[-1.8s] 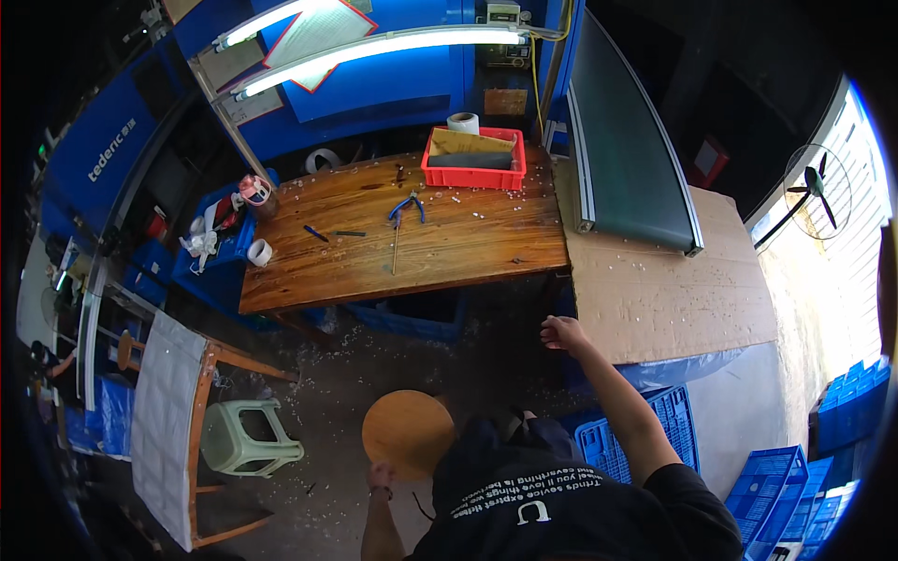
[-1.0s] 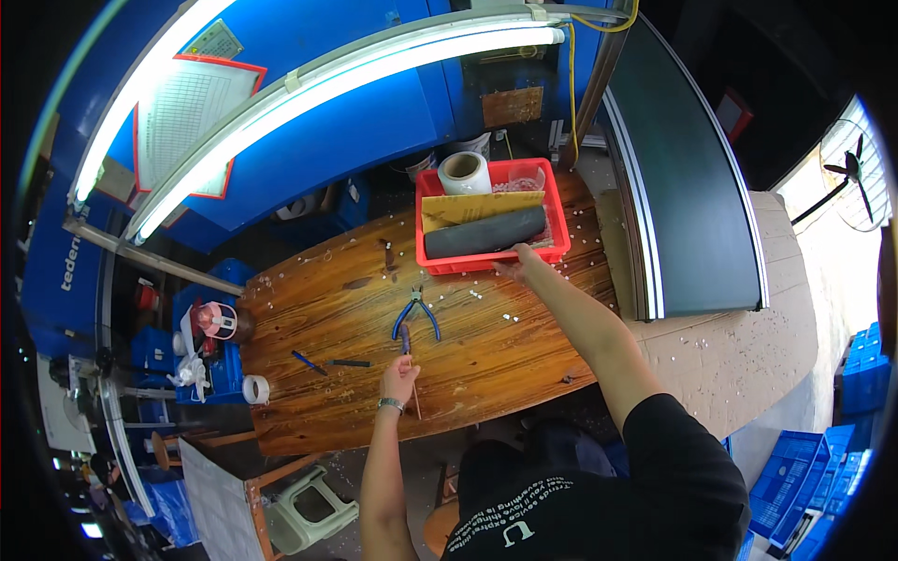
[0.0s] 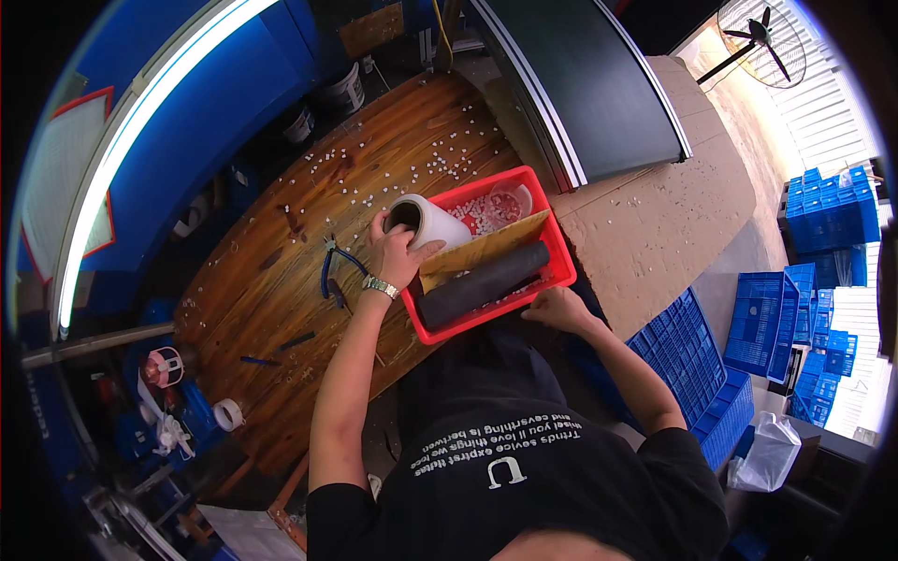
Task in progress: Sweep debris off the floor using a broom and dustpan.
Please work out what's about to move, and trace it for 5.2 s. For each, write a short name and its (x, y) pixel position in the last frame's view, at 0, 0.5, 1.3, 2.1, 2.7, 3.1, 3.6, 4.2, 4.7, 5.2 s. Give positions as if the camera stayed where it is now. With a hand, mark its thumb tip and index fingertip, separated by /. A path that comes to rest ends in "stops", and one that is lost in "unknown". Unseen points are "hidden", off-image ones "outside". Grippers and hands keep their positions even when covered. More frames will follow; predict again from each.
roll of stretch film: (427, 226) (428, 230) (265, 297) stops
yellow sandpaper sheet: (484, 248) (487, 279) (471, 245) (445, 224) (449, 244) stops
curled black sandpaper sheet: (484, 286) (484, 286) (484, 286) (484, 292) (337, 328) (304, 353) stops
white and grey work glove: hidden hidden (430, 291) (430, 291) (430, 291) (432, 283) (345, 291) stops
small dark hand tool: hidden hidden hidden hidden (504, 287) (504, 287) (495, 295) (486, 296) (491, 255) (464, 230)
left hand: (440, 253)/(418, 236) (420, 217)/(409, 233) (269, 292)/(252, 293) (437, 328)/(429, 306) (348, 340)/(326, 338) (437, 294)/(434, 277) (363, 308)/(321, 306) (381, 382)/(372, 378) (395, 399)/(392, 393) (350, 396)/(346, 388)
right hand: (527, 325)/(534, 303) (515, 277)/(505, 273) (506, 252)/(502, 240) (485, 239)/(483, 231) (472, 254)/(477, 242) (530, 284)/(526, 278) (523, 283)/(511, 274) (501, 291)/(489, 284) (505, 265)/(505, 256) (447, 232)/(455, 224)

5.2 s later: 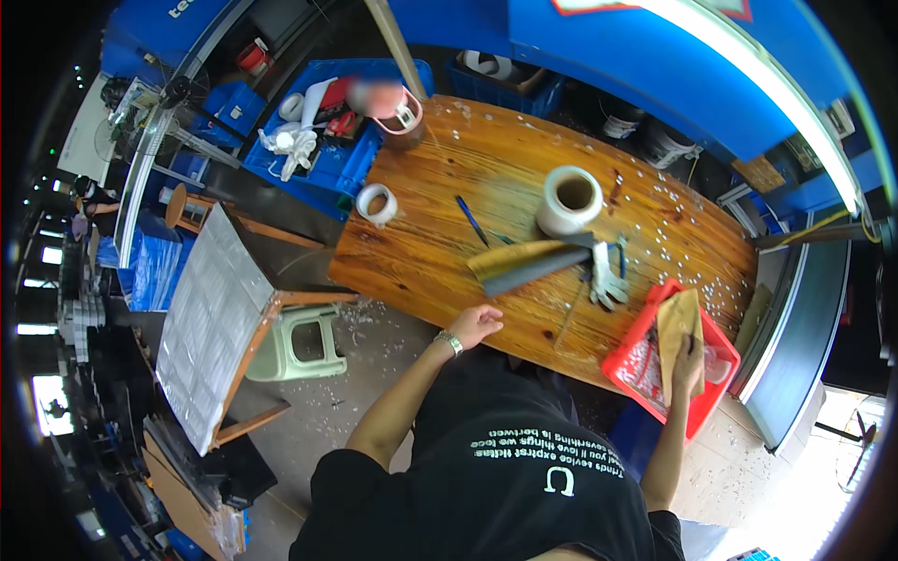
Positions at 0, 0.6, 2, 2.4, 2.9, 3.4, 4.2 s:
curled black sandpaper sheet: (529, 265) (529, 265) (529, 265) (529, 265) (529, 265) (533, 261) (684, 373)
small dark hand tool: (690, 345) (533, 248) (385, 129) hidden hidden hidden hidden
crumpled white glove: hidden (363, 92) (363, 92) (368, 96) (312, 147) (307, 139) (307, 139)
flat dark metal file: (507, 240) (507, 240) (507, 240) (507, 240) (507, 240) (507, 240) (539, 265)
left hand: (497, 325)/(497, 316) (390, 237)/(390, 229) (340, 182)/(343, 172) (363, 101)/(364, 82) (303, 161)/(310, 151) (350, 214)/(364, 188) (537, 260)/(542, 257)
right hand: (687, 335)/(688, 336) (528, 258)/(530, 256) (383, 125)/(395, 116) (363, 143)/(368, 132) (347, 152)/(350, 143) (477, 257)/(504, 252) (668, 381)/(686, 394)

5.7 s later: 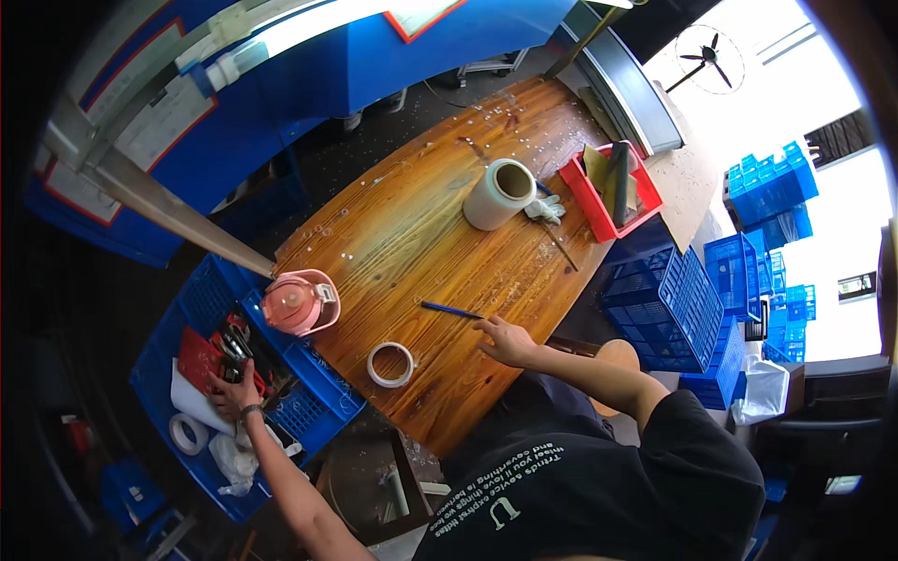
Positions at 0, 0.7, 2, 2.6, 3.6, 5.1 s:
blue-handled cutting pliers: (542, 188) (544, 189) hidden (500, 295) stops
red and black box: (208, 365) (239, 345) (226, 374) stops
pink water bottle: (299, 303) (299, 303) (299, 303) (299, 303) (299, 303) (459, 249)
blue plastic crate: (236, 379) (236, 379) (236, 379) (236, 379) (233, 397) (190, 401)
left hand: (247, 363)/(205, 374) (289, 374)/(248, 358) (416, 401)/(386, 411) (436, 389)/(399, 415) (311, 437)/(316, 438) (318, 377)/(299, 398)
right hand: (479, 345)/(479, 329) (539, 196)/(547, 187) (349, 314)/(339, 248) (298, 294)/(278, 238) (298, 362)/(295, 337) (460, 255)/(457, 215)

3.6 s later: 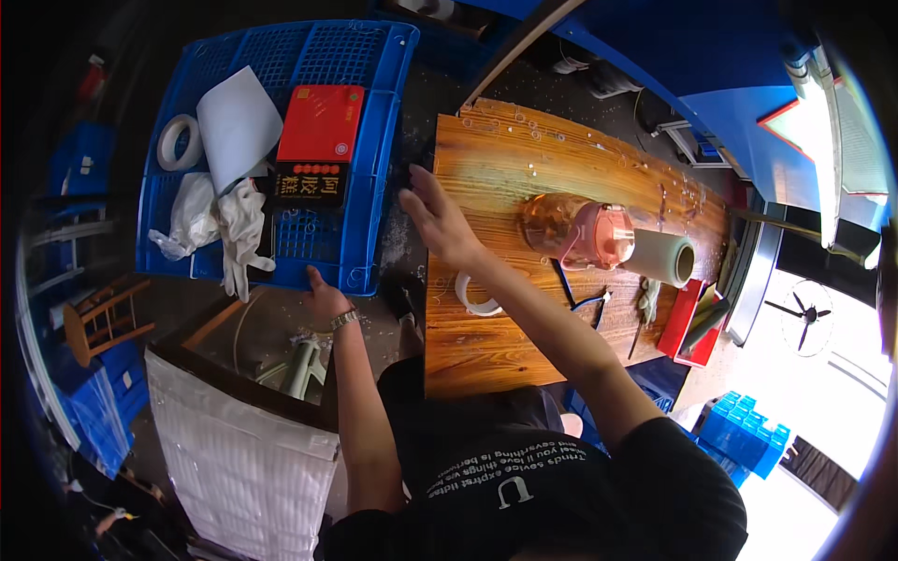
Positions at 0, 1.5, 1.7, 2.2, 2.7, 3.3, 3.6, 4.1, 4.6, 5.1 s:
pink water bottle: (579, 231) (621, 260) (623, 229) (622, 258) stops
blue plastic crate: (274, 157) (222, 124) stops
left hand: (308, 265)/(307, 269) (379, 220)/(339, 221) (478, 271)/(460, 240) (468, 273)/(459, 265) (365, 459)/(364, 456) (471, 476)/(472, 459) (475, 502)/(470, 494) (451, 463)/(445, 458) (449, 474)/(447, 470) (409, 504)/(407, 503)
right hand: (407, 194)/(418, 169) (624, 266)/(645, 237) (639, 227)/(652, 207) (571, 316)/(586, 290) (368, 460)/(349, 455) (360, 476)/(350, 471) (375, 545)/(372, 542) (453, 542)/(454, 539) (525, 489)/(518, 486) (555, 433)/(545, 425)

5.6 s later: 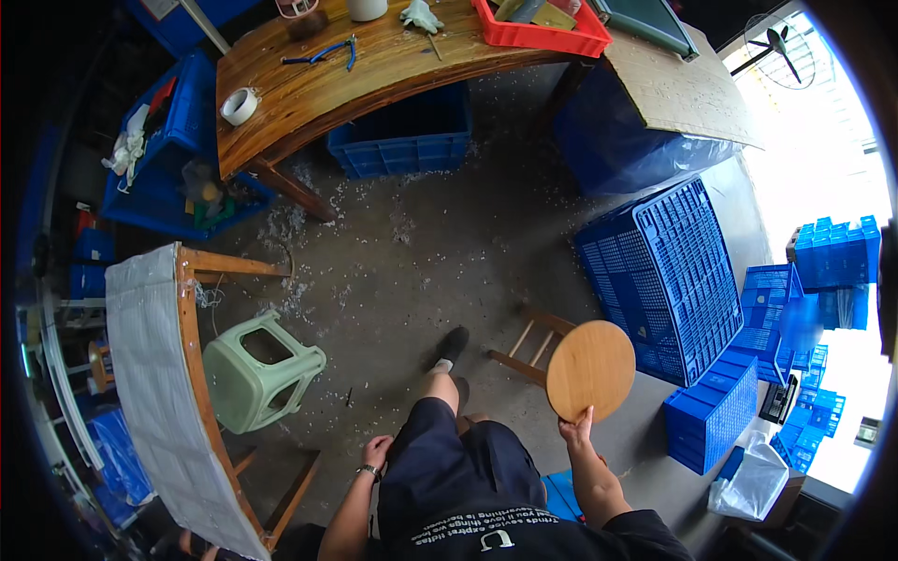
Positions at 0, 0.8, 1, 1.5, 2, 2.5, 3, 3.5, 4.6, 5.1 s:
round wooden stool: (589, 372) hidden hidden hidden hidden (618, 420) stops
white-topped wooden table: (168, 400) (168, 400) (168, 400) (186, 473) (194, 463) (232, 532) (311, 505) (325, 519) (364, 480) (364, 480)
left hand: (387, 439)/(388, 437) (356, 424)/(361, 420) (397, 507)/(401, 504) (387, 543)/(388, 538) (283, 555)/(282, 551) (238, 526)/(242, 516) outside outside (198, 429)/(200, 428) (138, 309)/(141, 310)
right hand: (591, 408)/(579, 400) (444, 213)/(447, 221) (340, 282)/(346, 286) (246, 409)/(259, 417) (266, 435)/(270, 427) (357, 504)/(352, 494) (451, 503)/(489, 488) (324, 517)/(330, 507) (198, 399)/(203, 394) (120, 268)/(126, 259)

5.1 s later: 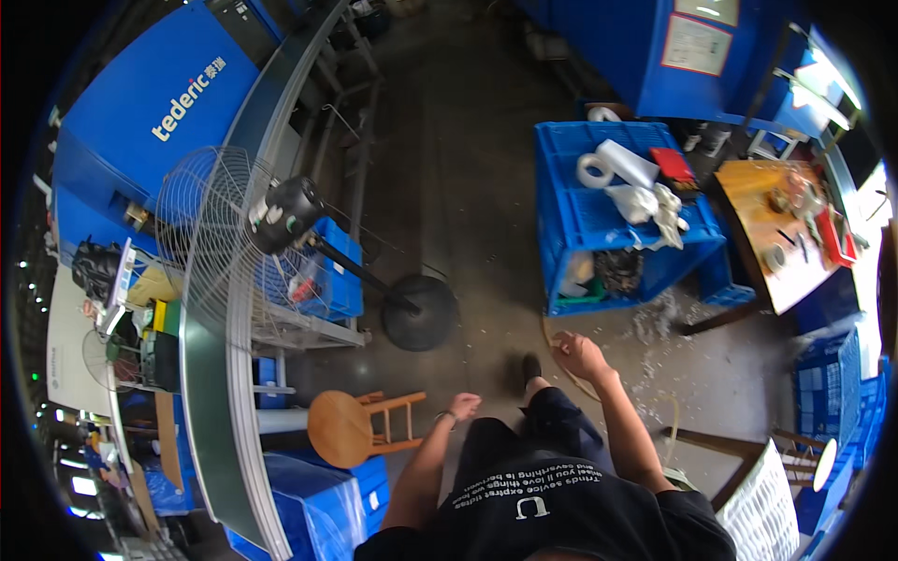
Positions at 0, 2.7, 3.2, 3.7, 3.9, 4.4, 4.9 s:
metal dustpan: hidden (337, 116) (350, 108) (348, 87) (352, 66) (453, 64) (497, 70)
wooden-handled broom: hidden (357, 132) (358, 138) (363, 119) (357, 101) (398, 127) (439, 155)
left hand: (479, 399)/(479, 401) (343, 115)/(346, 119) (366, 108)/(367, 110) (358, 84)/(362, 84) (382, 59)/(386, 59) (438, 57)/(441, 53) (504, 46)/(500, 44)
right hand: (554, 353)/(557, 343) (373, 85)/(371, 88) (376, 96)/(367, 100) (380, 82)/(379, 79) (380, 69)/(380, 66) (389, 76)/(389, 74) (429, 139)/(427, 134)

